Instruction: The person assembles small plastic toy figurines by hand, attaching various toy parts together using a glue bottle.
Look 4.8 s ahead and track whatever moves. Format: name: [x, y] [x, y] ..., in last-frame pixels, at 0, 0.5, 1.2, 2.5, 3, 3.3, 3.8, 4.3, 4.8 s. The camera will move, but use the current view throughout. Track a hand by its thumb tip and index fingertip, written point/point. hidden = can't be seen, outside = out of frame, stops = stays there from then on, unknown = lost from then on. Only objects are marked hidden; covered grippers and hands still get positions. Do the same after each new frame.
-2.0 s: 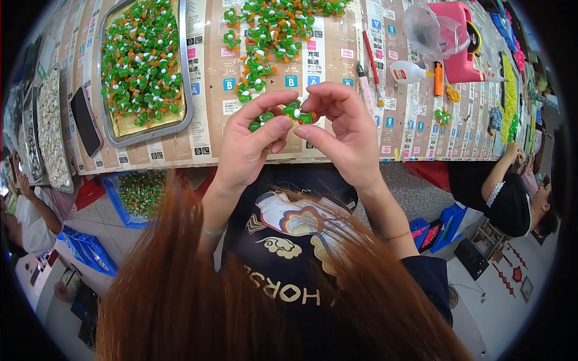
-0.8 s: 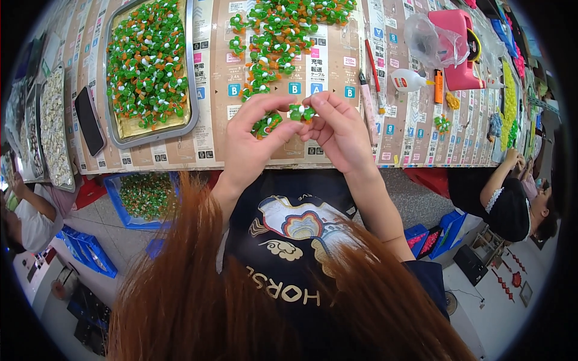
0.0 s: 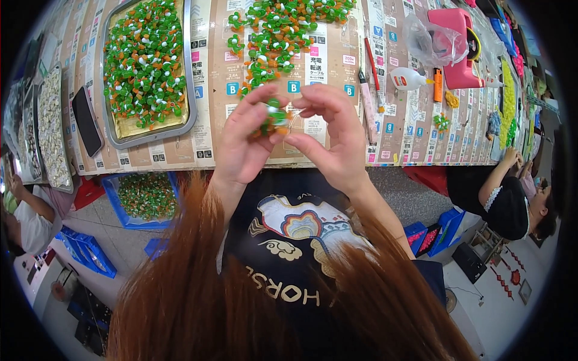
handful of green toy figurines: [267, 126] [223, 118] [252, 119] [88, 69] hidden hidden hidden hidden hidden
green and orange toy figurine: [284, 62] [286, 62] [284, 105] hidden hidden hidden hidden hidden hidden
green and orange toy figurine: hidden hidden hidden [229, 71] [234, 65] [254, 81] [267, 115] [279, 121] [257, 113]
left hand: [253, 110]/[269, 89] [192, 99]/[221, 90] [280, 122]/[273, 99] [97, 56]/[85, 47] [111, 53]/[95, 39] [176, 92]/[178, 74] [274, 133]/[269, 105] [273, 135]/[274, 107] [254, 122]/[257, 88]
right hand: [295, 125]/[308, 96] [283, 69]/[287, 50] [297, 105]/[295, 89] [277, 107]/[283, 78] [234, 73]/[245, 52] [267, 64]/[268, 60] [297, 103]/[289, 98] [307, 108]/[295, 103] [288, 129]/[283, 126]

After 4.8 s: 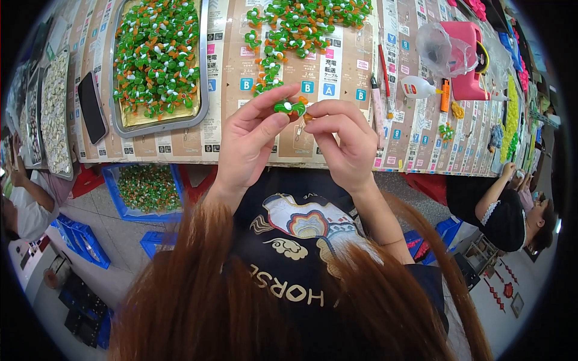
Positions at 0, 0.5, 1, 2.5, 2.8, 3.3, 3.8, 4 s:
green and orange toy figurine: [291, 108] [217, 120] hidden [241, 123] [193, 138] [241, 124] [256, 139] [256, 131]
green and orange toy figurine: [272, 80] [267, 85] [284, 102] [269, 115] [197, 127] hidden hidden hidden
green and orange toy figurine: [260, 90] [260, 90] [260, 90] [260, 90] [256, 86] [279, 100] [295, 124] [291, 118]
left hand: [283, 117]/[287, 84] [205, 106]/[215, 94] [285, 119]/[277, 91] [254, 120]/[260, 100] [181, 109]/[193, 98] [271, 118]/[263, 93] [287, 137]/[287, 110] [285, 131]/[283, 106]
right hand: [314, 127]/[311, 124] [271, 98]/[276, 77] [298, 104]/[288, 88] [295, 124]/[295, 112] [249, 96]/[257, 77] [290, 106]/[281, 92] [309, 128]/[301, 112] [312, 121]/[301, 112]

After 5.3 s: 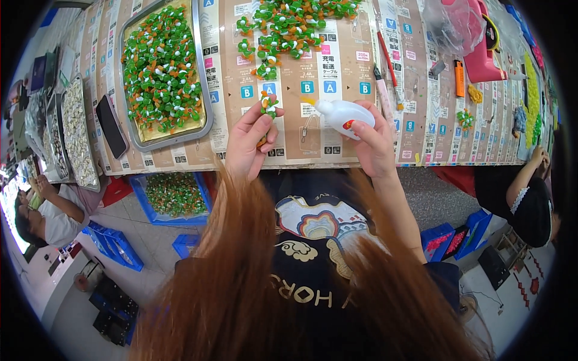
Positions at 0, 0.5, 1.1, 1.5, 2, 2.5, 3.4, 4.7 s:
white glue bottle: [346, 117] [343, 114] [343, 118] [336, 139] [420, 94] [417, 83] stops
green and orange toy figurine: [262, 142] [264, 142] [266, 143] [268, 144] [262, 144] [256, 151] [275, 164] hidden
green and orange toy figurine: [268, 105] [279, 108] [281, 108] [279, 110] [272, 112] [271, 116] [299, 139] [294, 142]
left hand: [267, 116]/[274, 100] [277, 120]/[282, 102] [278, 119]/[284, 103] [271, 118]/[281, 105] [258, 115]/[277, 108] [254, 118]/[278, 115] [284, 135]/[301, 142] [283, 122]/[295, 135]
right hand: [355, 122]/[350, 107] [353, 109]/[349, 101] [346, 118]/[349, 107] [324, 151]/[343, 128] [415, 96]/[428, 87] [415, 94]/[437, 86] [316, 137]/[307, 127] [310, 133]/[302, 136]

